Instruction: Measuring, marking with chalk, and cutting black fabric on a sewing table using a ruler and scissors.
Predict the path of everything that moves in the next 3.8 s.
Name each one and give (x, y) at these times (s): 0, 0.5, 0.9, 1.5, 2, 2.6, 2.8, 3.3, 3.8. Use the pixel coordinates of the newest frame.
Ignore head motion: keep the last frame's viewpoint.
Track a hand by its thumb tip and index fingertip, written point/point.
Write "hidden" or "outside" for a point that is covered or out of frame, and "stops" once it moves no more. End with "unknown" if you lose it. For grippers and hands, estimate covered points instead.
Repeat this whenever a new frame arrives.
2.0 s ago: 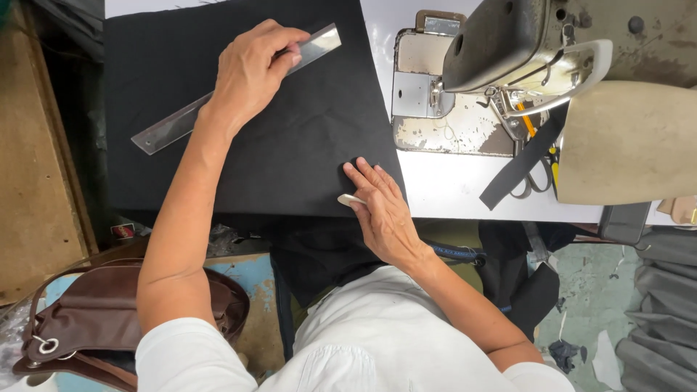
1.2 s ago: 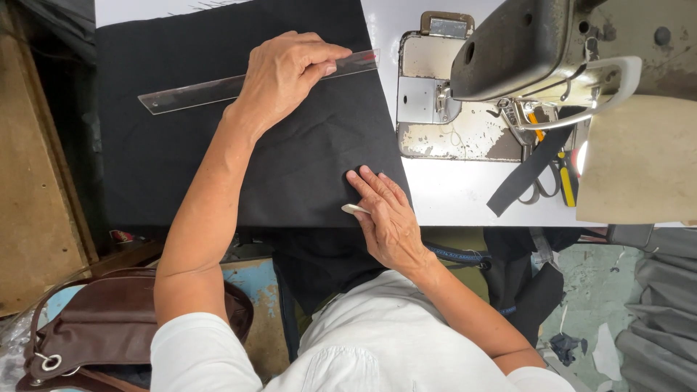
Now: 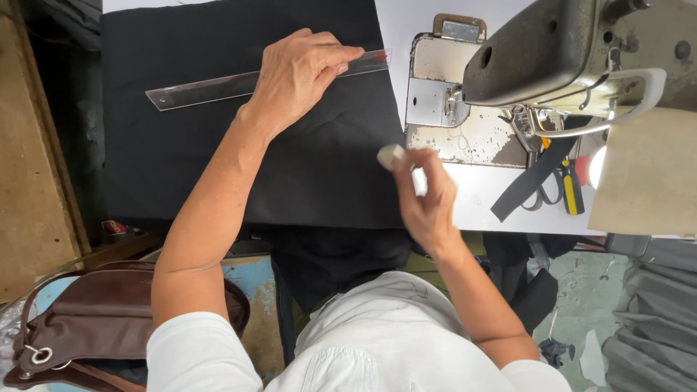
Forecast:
clear plastic ruler: (272, 79) (271, 81) (270, 80) (280, 86) (278, 73) outside stops
white tailor's chalk: (391, 157) (380, 73) (380, 73) (377, 69) (362, 139) (359, 144) stops
left hand: (338, 57)/(360, 52) (340, 60)/(360, 52) (344, 59)/(362, 50) (339, 44)/(349, 62) (338, 32)/(371, 16) outside outside outside outside
right hand: (401, 161)/(404, 165) (385, 76)/(389, 79) (384, 77)/(388, 77) (378, 70)/(385, 81) (370, 141)/(367, 134) (362, 146)/(358, 124) stops

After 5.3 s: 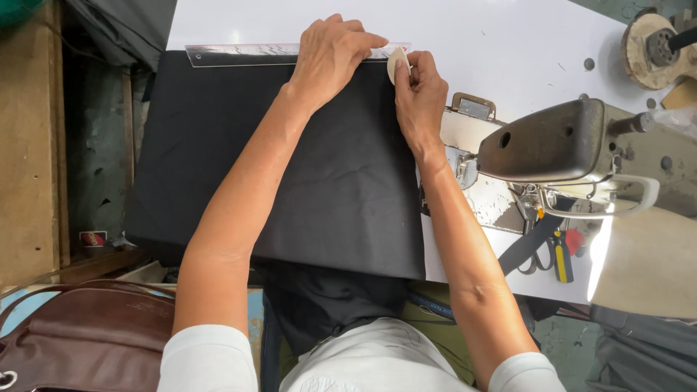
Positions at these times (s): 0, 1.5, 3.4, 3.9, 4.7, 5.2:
clear plastic ruler: (298, 53) (303, 84) hidden (357, 135) (370, 161) (371, 162)
white tailor's chalk: (397, 64) (399, 96) (374, 212) (387, 212) (404, 204) (397, 202)
left hand: (364, 43)/(383, 41) (359, 57)/(367, 66) unknown
right hand: (401, 62)/(402, 73) (404, 97)/(410, 112) (373, 213)/(378, 213) (392, 215)/(392, 203) (406, 204)/(411, 189) (399, 202)/(402, 189)

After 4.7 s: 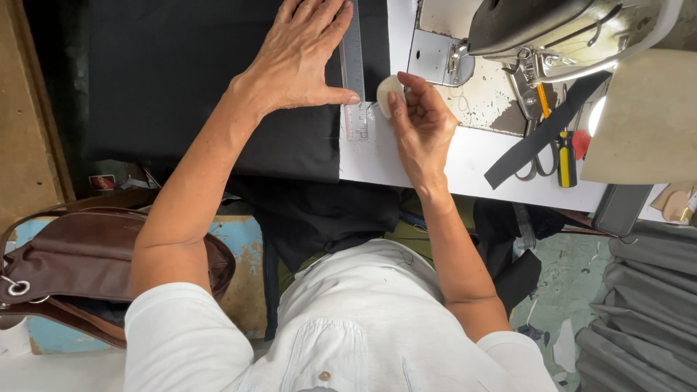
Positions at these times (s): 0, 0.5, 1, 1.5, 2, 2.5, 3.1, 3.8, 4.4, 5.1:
clear plastic ruler: (352, 49) (353, 50) (353, 51) (353, 51) (350, 11) (351, 12) (351, 9) (355, 11) (354, 14) hidden
white tailor's chalk: (390, 96) (383, 95) (387, 87) (381, 87) (380, 85) (376, 86) (378, 85) outside (397, 76) (393, 59)
right hand: (392, 95)/(398, 78) (384, 94)/(388, 80) (385, 85)/(395, 65) (382, 85)/(388, 66) (383, 88)/(387, 65) (374, 87)/(377, 65) (377, 89)/(379, 67) outside (399, 73)/(402, 53) (395, 58)/(405, 36)

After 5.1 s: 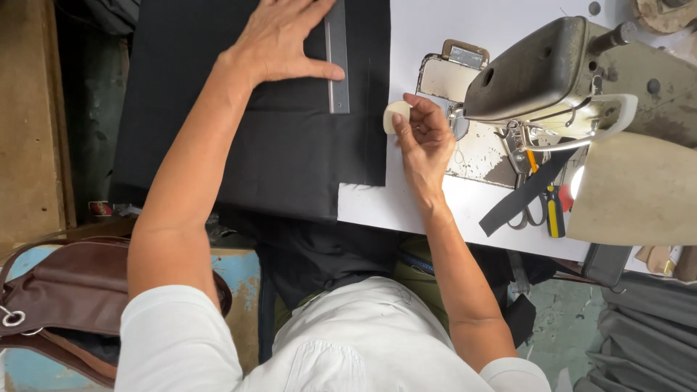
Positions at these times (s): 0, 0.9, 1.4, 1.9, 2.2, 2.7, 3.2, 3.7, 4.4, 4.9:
clear plastic ruler: hidden (357, 101) (355, 102) (365, 70) (368, 69) (370, 69) (369, 71) (370, 44) (374, 16) (375, 18)
white tailor's chalk: (396, 117) (388, 139) (384, 140) (383, 139) (382, 138) (383, 138) (390, 48) (391, 46) (392, 47) (394, 29)
right hand: (398, 116)/(407, 98) (387, 135)/(397, 125) (384, 138)/(392, 125) (383, 140)/(389, 129) (381, 141)/(388, 127) (381, 141)/(388, 128) (391, 52)/(396, 37) (392, 46)/(396, 34) (392, 48)/(397, 35) (396, 27)/(398, 15)

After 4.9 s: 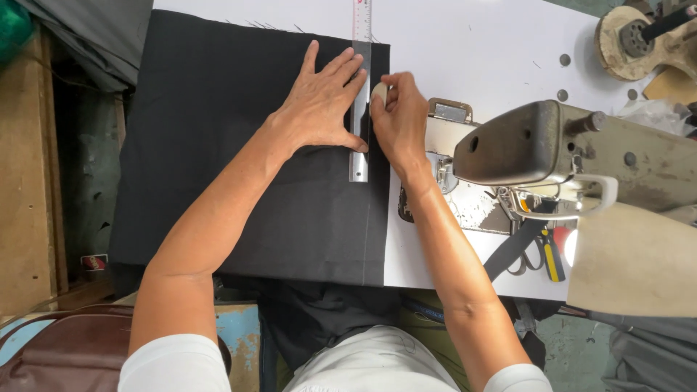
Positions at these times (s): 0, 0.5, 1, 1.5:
clear plastic ruler: (360, 85) (361, 88) (360, 107) (350, 127)
white tailor's chalk: (379, 95) (386, 30) hidden hidden
left hand: (368, 152)/(364, 70) (366, 152)/(364, 72) (349, 177)/(334, 99) (332, 226)/(315, 148)
right hand: (381, 93)/(382, 83) (391, 27)/(393, 21) (353, 131)/(376, 122) (368, 168)/(372, 164)

